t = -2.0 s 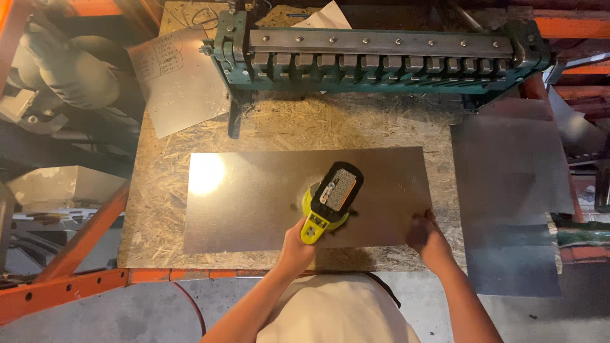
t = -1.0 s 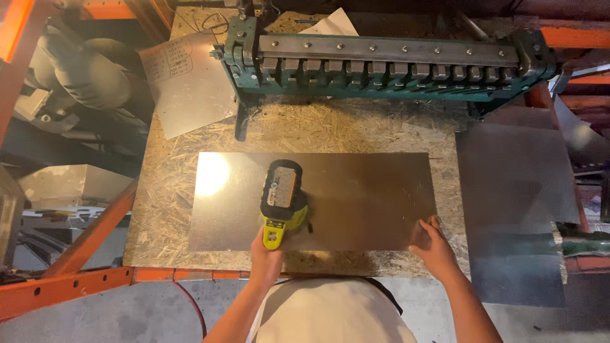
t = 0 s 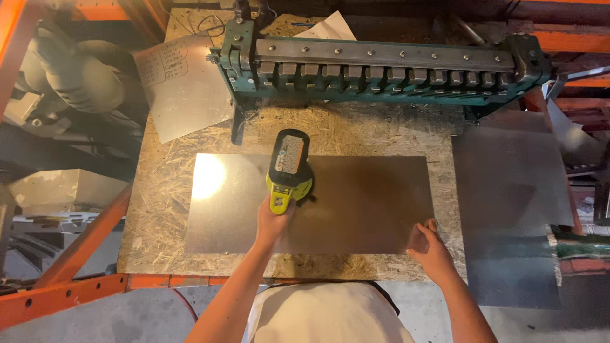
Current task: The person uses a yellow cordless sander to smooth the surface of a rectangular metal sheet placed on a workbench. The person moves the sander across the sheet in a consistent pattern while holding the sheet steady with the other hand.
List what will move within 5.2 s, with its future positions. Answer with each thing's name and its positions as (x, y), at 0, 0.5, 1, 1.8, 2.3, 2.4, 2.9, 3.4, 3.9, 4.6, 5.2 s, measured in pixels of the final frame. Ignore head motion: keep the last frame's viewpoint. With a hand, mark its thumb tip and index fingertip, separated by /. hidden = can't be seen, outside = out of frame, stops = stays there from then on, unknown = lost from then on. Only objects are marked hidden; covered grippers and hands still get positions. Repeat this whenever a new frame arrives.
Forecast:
yellow and black cordless sander: (288, 171) (301, 163) (273, 161) (252, 201) (274, 219) (279, 217) (282, 194) (256, 178) (230, 181) (201, 180) (223, 177)
left hand: (293, 203)/(288, 200) (303, 194)/(299, 185) (282, 191)/(275, 186) (268, 230)/(261, 231) (283, 261)/(280, 246) (286, 253)/(285, 244) (290, 233)/(286, 222) (277, 217)/(269, 210) (253, 214)/(242, 207) (222, 206)/(213, 210) (245, 212)/(235, 208)

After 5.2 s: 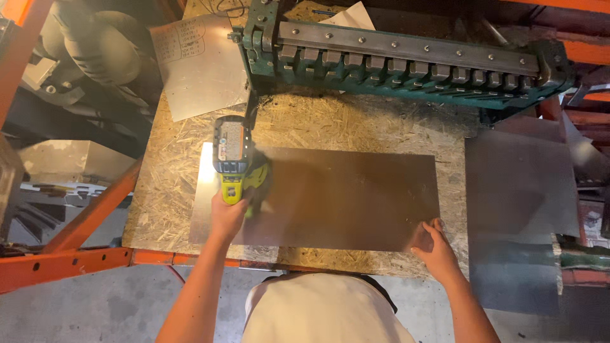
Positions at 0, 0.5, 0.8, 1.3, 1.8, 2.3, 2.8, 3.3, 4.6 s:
yellow and black cordless sander: (235, 160) (245, 177) (243, 191) (233, 212) (215, 209) (218, 177) (240, 153) (272, 155) (308, 201)
left hand: (254, 196)/(245, 192) (261, 209)/(252, 210) (261, 226)/(250, 225) (246, 244)/(240, 247) (232, 242)/(225, 240) (237, 211)/(228, 200) (257, 188)/(252, 177) (285, 190)/(280, 183) (310, 236)/(307, 234)

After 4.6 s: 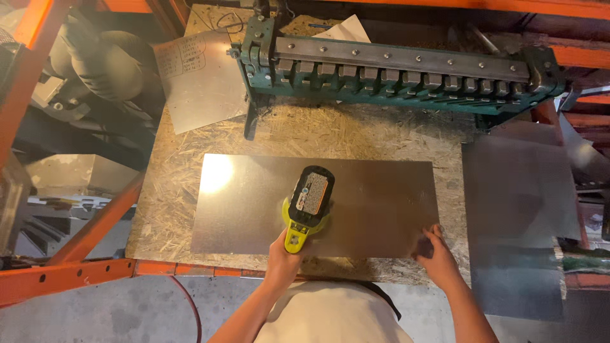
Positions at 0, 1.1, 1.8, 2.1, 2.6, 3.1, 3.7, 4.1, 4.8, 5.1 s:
yellow and black cordless sander: (307, 208) (244, 204) (235, 184) (239, 168) (268, 160) (298, 161) (326, 190) (327, 206) (276, 210) (250, 210)
left hand: (309, 242)/(306, 241) (254, 237)/(250, 233) (250, 215)/(245, 215) (254, 203)/(251, 197) (283, 194)/(277, 191) (304, 198)/(298, 196) (319, 224)/(320, 215) (316, 241)/(317, 228) (277, 242)/(275, 232) (257, 243)/(250, 233)

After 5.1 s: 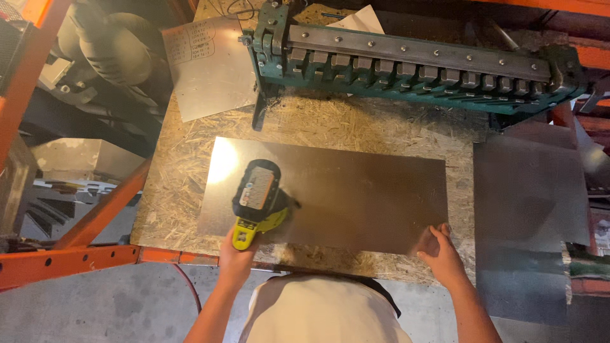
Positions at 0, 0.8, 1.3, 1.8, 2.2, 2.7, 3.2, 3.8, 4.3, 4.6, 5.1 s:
yellow and black cordless sander: (256, 203) (226, 189) (236, 159) (262, 148) (289, 149) (319, 157) (341, 181) (340, 190) (328, 202) (325, 215) (304, 215)
left hand: (262, 237)/(256, 226) (236, 221)/(230, 218) (251, 192)/(244, 185) (275, 184)/(269, 175) (298, 184)/(293, 176) (317, 193)/(313, 184) (334, 212)/(329, 202) (325, 221)/(328, 212) (324, 234)/(318, 228) (318, 247)/(306, 249) (297, 251)/(292, 248)

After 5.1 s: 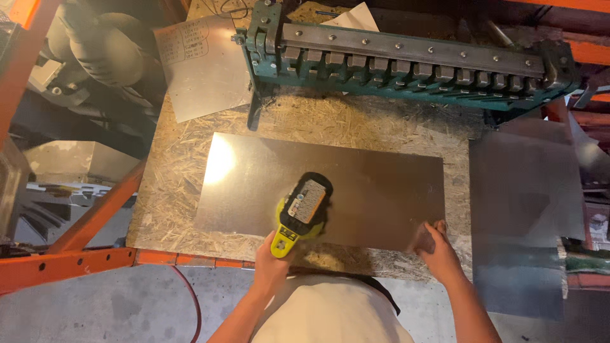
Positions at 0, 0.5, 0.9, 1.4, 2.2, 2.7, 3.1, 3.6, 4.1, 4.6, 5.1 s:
yellow and black cordless sander: (301, 213) (258, 201) (236, 188) (235, 166) (300, 147) (300, 154) (284, 168) (272, 184) (282, 194) (297, 181) (299, 176)
left hand: (295, 250)/(290, 247) (267, 230)/(262, 227) (252, 214)/(242, 214) (251, 195)/(243, 196) (313, 180)/(301, 174) (294, 177)/(299, 189) (280, 190)/(290, 201) (265, 209)/(273, 213) (273, 226)/(280, 224) (287, 211)/(294, 211) (296, 205)/(297, 196)

